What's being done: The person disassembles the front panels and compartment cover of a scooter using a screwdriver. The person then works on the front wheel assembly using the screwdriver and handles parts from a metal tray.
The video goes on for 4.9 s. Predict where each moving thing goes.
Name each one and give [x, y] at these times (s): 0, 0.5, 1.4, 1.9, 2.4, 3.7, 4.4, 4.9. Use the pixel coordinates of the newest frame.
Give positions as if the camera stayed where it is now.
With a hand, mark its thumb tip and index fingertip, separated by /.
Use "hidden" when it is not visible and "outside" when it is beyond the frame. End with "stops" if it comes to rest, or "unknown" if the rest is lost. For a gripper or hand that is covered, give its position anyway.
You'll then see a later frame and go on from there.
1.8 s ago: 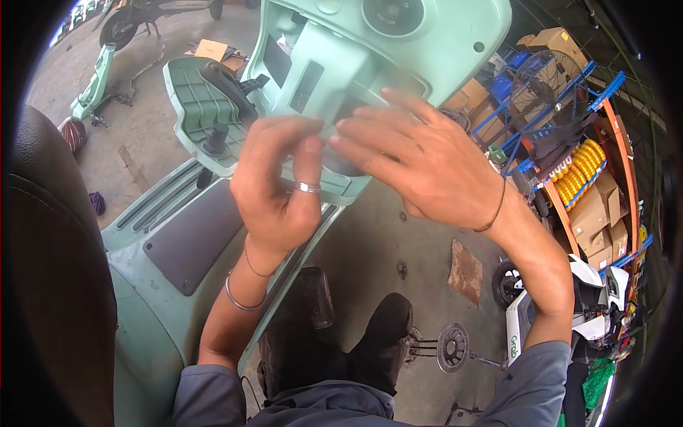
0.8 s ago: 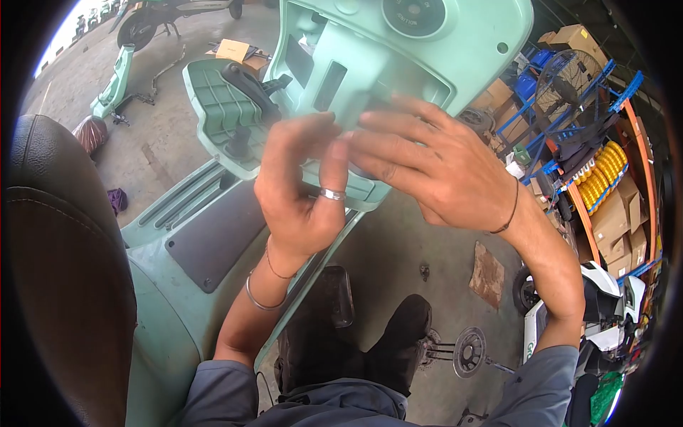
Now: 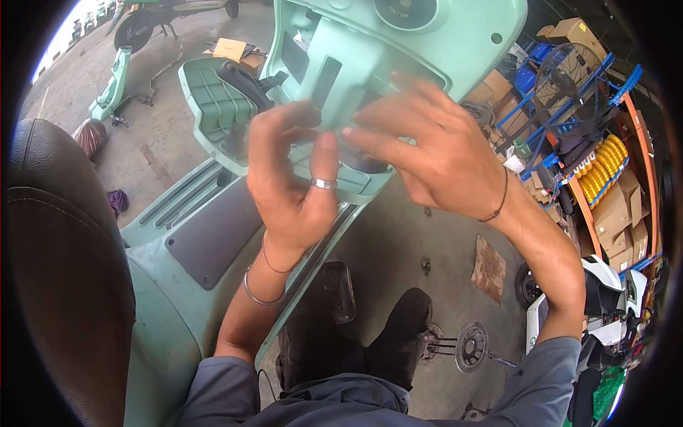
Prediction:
green and black handled screwdriver: [356, 156] [353, 150] [344, 157] [350, 145] [350, 147] [344, 152] [376, 149] [371, 158]
left hand: [325, 139]/[308, 105] [325, 139]/[308, 107] [320, 132]/[303, 102] [314, 131]/[300, 99] [309, 130]/[301, 101] [313, 139]/[306, 111] [308, 141]/[308, 109] [298, 147]/[299, 115]
right hand: [403, 155]/[357, 137] [394, 133]/[356, 93] [398, 147]/[356, 130] [386, 151]/[351, 127] [398, 156]/[366, 137] [393, 172]/[346, 155] [407, 184]/[351, 157] [383, 177]/[365, 169]

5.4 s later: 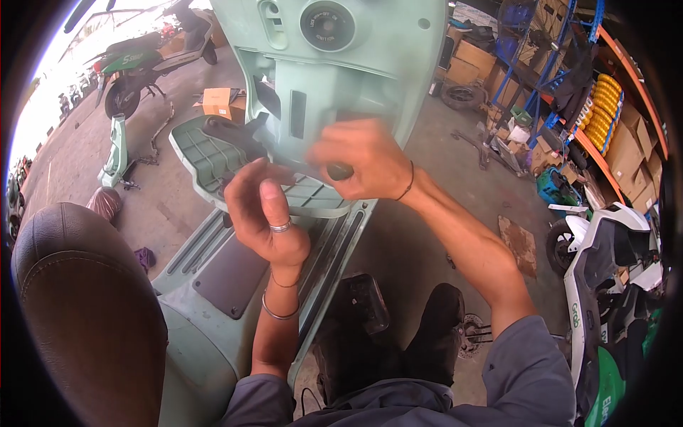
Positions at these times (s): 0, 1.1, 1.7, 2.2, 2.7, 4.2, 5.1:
green and black handled screwdriver: [337, 171] [361, 150] [488, 208] [421, 287] [378, 326] [503, 177] [434, 112]
metal parts tray: [365, 304] [365, 304] [365, 304] [363, 302] [366, 277] [378, 230] [378, 230]
left hand: [263, 185]/[258, 160] [265, 167]/[261, 154] [292, 159]/[280, 155] [287, 162]/[269, 153] [278, 163]/[264, 154] [475, 177]/[463, 187] [447, 160]/[449, 171]
right hand: [331, 173]/[318, 163] [332, 218]/[317, 203] [523, 203]/[518, 201] [382, 313]/[388, 319] [379, 293]/[376, 303] [515, 178]/[511, 182] [438, 106]/[438, 112]

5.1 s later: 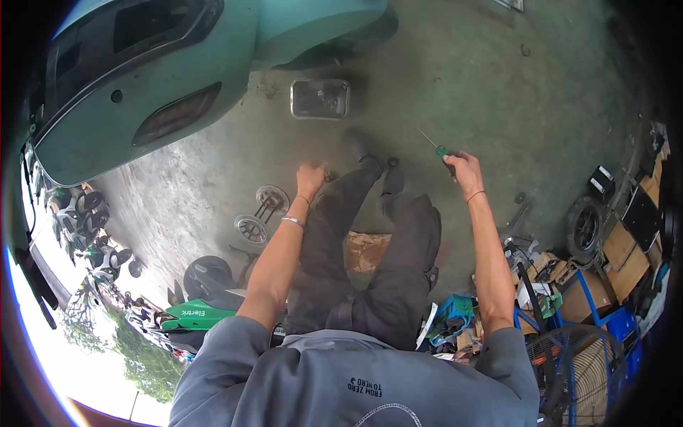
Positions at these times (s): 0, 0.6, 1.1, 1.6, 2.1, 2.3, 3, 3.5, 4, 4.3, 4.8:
green and black handled screwdriver: [441, 152] [360, 94] [348, 90] [336, 86] [329, 84] [324, 86] [308, 80] [309, 78] [304, 81] [305, 84] [307, 88]
left hand: [325, 163]/[321, 166] [331, 107]/[320, 108] [327, 112]/[324, 112] [325, 109]/[320, 111] [317, 107]/[313, 108] [299, 105]/[301, 103] [284, 115]/[287, 112] [282, 114]/[284, 112] [274, 118]/[275, 116] [270, 127]/[273, 124] [259, 122]/[257, 115]
right hand: [448, 159]/[447, 159] [365, 89]/[365, 86] [340, 93]/[338, 91] [342, 83]/[338, 79] [337, 81]/[328, 74] [332, 81]/[320, 74] [317, 88]/[308, 80] [319, 86]/[307, 79] [315, 89]/[305, 80] [329, 99]/[320, 89] [321, 92]/[309, 83]

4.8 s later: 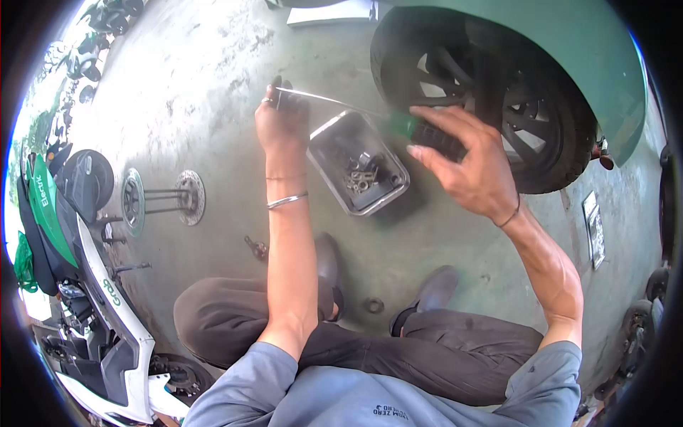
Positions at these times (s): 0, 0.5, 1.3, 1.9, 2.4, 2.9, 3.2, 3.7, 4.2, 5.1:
green and black handled screwdriver: [393, 122] [467, 112] [446, 86] [439, 78] [447, 77] [438, 78] [450, 69] [448, 74] [447, 72] [468, 81]
left hand: [268, 89]/[279, 78] [376, 23]/[373, 9] [385, 33]/[382, 10] [390, 44]/[386, 21] [396, 19]/[409, 31] [396, 24]/[412, 33] [402, 28]/[418, 28] [395, 29]/[414, 28] [388, 27]/[406, 21] [375, 23]/[397, 22]
right hand: [423, 152]/[422, 113] [485, 158]/[500, 120] [476, 138]/[491, 102] [492, 118]/[478, 112] [491, 130]/[495, 106] [469, 141]/[486, 93] [507, 109]/[493, 101] [498, 110]/[483, 98] [467, 117]/[477, 84] [509, 76]/[483, 87]

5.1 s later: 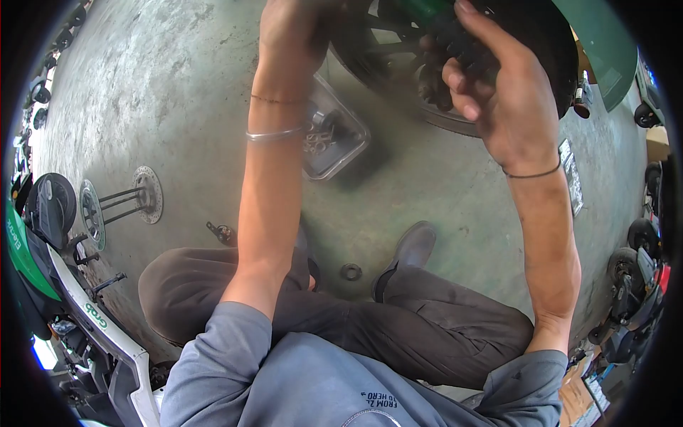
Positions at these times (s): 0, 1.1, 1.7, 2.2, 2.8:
green and black handled screwdriver: [429, 9] outside outside outside outside
left hand: outside [312, 137]/[309, 126] [314, 139]/[311, 128] [313, 137]/[309, 129] [296, 102]/[291, 94]
right hand: outside/[450, 9] [455, 1]/[417, 23] [439, 14]/[438, 14] [422, 34]/[430, 22] [403, 54]/outside

